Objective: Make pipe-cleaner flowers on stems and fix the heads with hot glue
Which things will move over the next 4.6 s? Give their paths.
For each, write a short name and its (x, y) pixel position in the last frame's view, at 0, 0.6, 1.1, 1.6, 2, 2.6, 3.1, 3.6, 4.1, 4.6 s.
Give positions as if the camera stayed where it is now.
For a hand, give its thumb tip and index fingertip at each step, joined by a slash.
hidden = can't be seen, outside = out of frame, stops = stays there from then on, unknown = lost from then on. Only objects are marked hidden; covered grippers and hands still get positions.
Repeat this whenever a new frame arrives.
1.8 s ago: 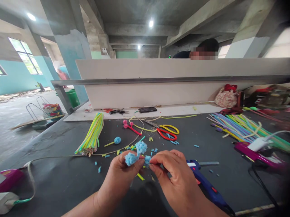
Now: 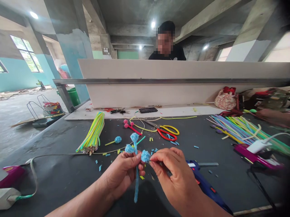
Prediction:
blue three-headed pipe-cleaner flower: (137, 157) (137, 158) (136, 156) (137, 157) (138, 158) (139, 159) (138, 160) (142, 164) (141, 159) (148, 159)
left hand: (144, 155)/(145, 157) (145, 157)/(144, 159) (142, 154)/(142, 155) (145, 157)/(145, 158) (144, 158)/(143, 159) (145, 160)/(145, 163) (146, 163)/(146, 165) (145, 172)/(146, 171) (146, 166)/(147, 166) (149, 164)/(146, 173)
right hand: (153, 160)/(152, 165) (153, 161)/(152, 168) (154, 158)/(154, 166) (153, 160)/(148, 165) (158, 154)/(157, 158) (154, 166)/(149, 169) (154, 166)/(153, 176) (154, 172)/(152, 178) (159, 169)/(157, 172) (161, 161)/(159, 167)

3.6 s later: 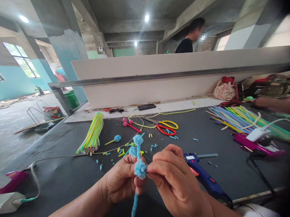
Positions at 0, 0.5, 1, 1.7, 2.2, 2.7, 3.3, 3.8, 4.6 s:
blue three-headed pipe-cleaner flower: (139, 160) (138, 155) (145, 155) (145, 156) (145, 157) (144, 158) (144, 156) (147, 160) (132, 163)
left hand: (141, 168)/(144, 166) (143, 161)/(144, 161) (147, 159)/(145, 169) (146, 165)/(146, 168) (145, 161)/(144, 166) (144, 162)/(142, 165) (144, 162)/(141, 166) (145, 165)/(146, 169) (131, 156)/(137, 162)
right hand: (150, 167)/(148, 173) (155, 164)/(153, 167) (158, 155)/(155, 162) (153, 156)/(150, 161) (153, 159)/(155, 165) (157, 155)/(156, 159) (150, 158)/(154, 162) (151, 161)/(155, 167) (152, 150)/(147, 147)

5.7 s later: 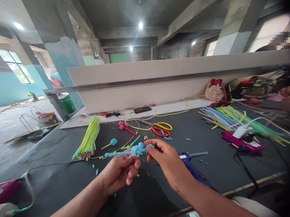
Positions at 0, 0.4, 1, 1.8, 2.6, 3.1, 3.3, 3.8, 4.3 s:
blue three-headed pipe-cleaner flower: (134, 152) (133, 152) (122, 153) (121, 152) (118, 155) (119, 154) (119, 155) (119, 154) (119, 152)
left hand: (136, 157)/(139, 161) (137, 158)/(135, 155) (130, 150)/(130, 151) (129, 151)/(134, 152) (135, 161)/(137, 162) (138, 162)/(138, 165) (139, 163)/(138, 165) (137, 160)/(136, 161) (134, 158)/(136, 159)
right hand: (146, 145)/(144, 144) (145, 148)/(145, 149) (147, 160)/(143, 164) (149, 158)/(144, 162) (150, 162)/(146, 170) (150, 163)/(143, 168) (149, 165)/(145, 172) (147, 161)/(141, 167) (147, 159)/(143, 162)

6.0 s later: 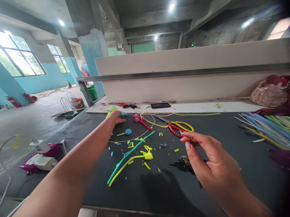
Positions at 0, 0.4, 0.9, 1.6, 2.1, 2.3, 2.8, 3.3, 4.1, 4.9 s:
yellow pipe-cleaner flower: (141, 157) (145, 156) (147, 148) (154, 153) (154, 155) (156, 155) (146, 154) (140, 144) (134, 161) (134, 161)
purple and cream pipe-cleaner flower: hidden hidden hidden hidden (188, 122) (188, 122) (188, 122) (189, 122) (141, 146) (141, 148)
right hand: (189, 145)/(183, 136) (184, 147)/(177, 138) (169, 150)/(166, 146) (158, 155)/(161, 151) (153, 156)/(158, 157) (155, 157)/(157, 156) (178, 128)/(176, 125) (189, 118)/(189, 114) (154, 150)/(156, 146) (155, 157)/(155, 150)

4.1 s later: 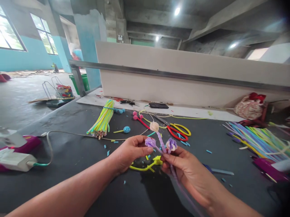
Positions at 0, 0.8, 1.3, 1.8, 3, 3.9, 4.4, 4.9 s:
purple and cream pipe-cleaner flower: (164, 152) (165, 156) (159, 160) (160, 162) (170, 154) (160, 163) (159, 166) (160, 168)
left hand: (155, 150)/(155, 144) (153, 150)/(157, 141) (144, 134)/(150, 132) (143, 133)/(149, 134) (139, 130)/(148, 131) (137, 127)/(142, 138) (137, 128)/(140, 139) (137, 129)/(139, 137)
right hand: (162, 154)/(163, 149) (163, 161)/(162, 154) (159, 164)/(158, 162) (159, 164)/(157, 166) (170, 154)/(171, 152) (162, 169)/(163, 163) (161, 173)/(162, 167) (161, 169)/(161, 167)

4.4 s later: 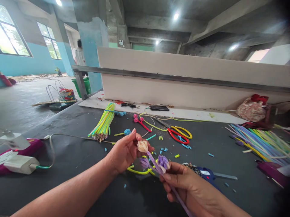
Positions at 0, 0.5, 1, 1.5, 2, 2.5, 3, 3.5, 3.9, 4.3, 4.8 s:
yellow pipe-cleaner flower: (145, 172) (145, 172) (145, 172) (151, 164) (159, 158) (164, 155) (169, 159) (170, 160) (180, 164) (180, 162) (178, 164)
purple and cream pipe-cleaner flower: (159, 169) (160, 171) (195, 122) (204, 134) stops
left hand: (137, 131)/(140, 141) (137, 131)/(139, 139) (153, 146)/(151, 155) (153, 164)/(151, 167) (148, 159)/(149, 164) (150, 163)/(151, 166) (158, 168)/(163, 160) (161, 164)/(164, 164) (163, 166)/(162, 175) (163, 165)/(160, 172) (161, 169)/(158, 183)
right hand: (161, 176)/(162, 170) (161, 172)/(162, 170) (195, 119)/(192, 120) (175, 134)/(173, 125) (168, 166)/(167, 147) (162, 159)/(161, 147) (161, 164)/(161, 152) (164, 161)/(164, 159) (167, 160)/(168, 164) (167, 170)/(163, 155) (166, 166)/(167, 166)

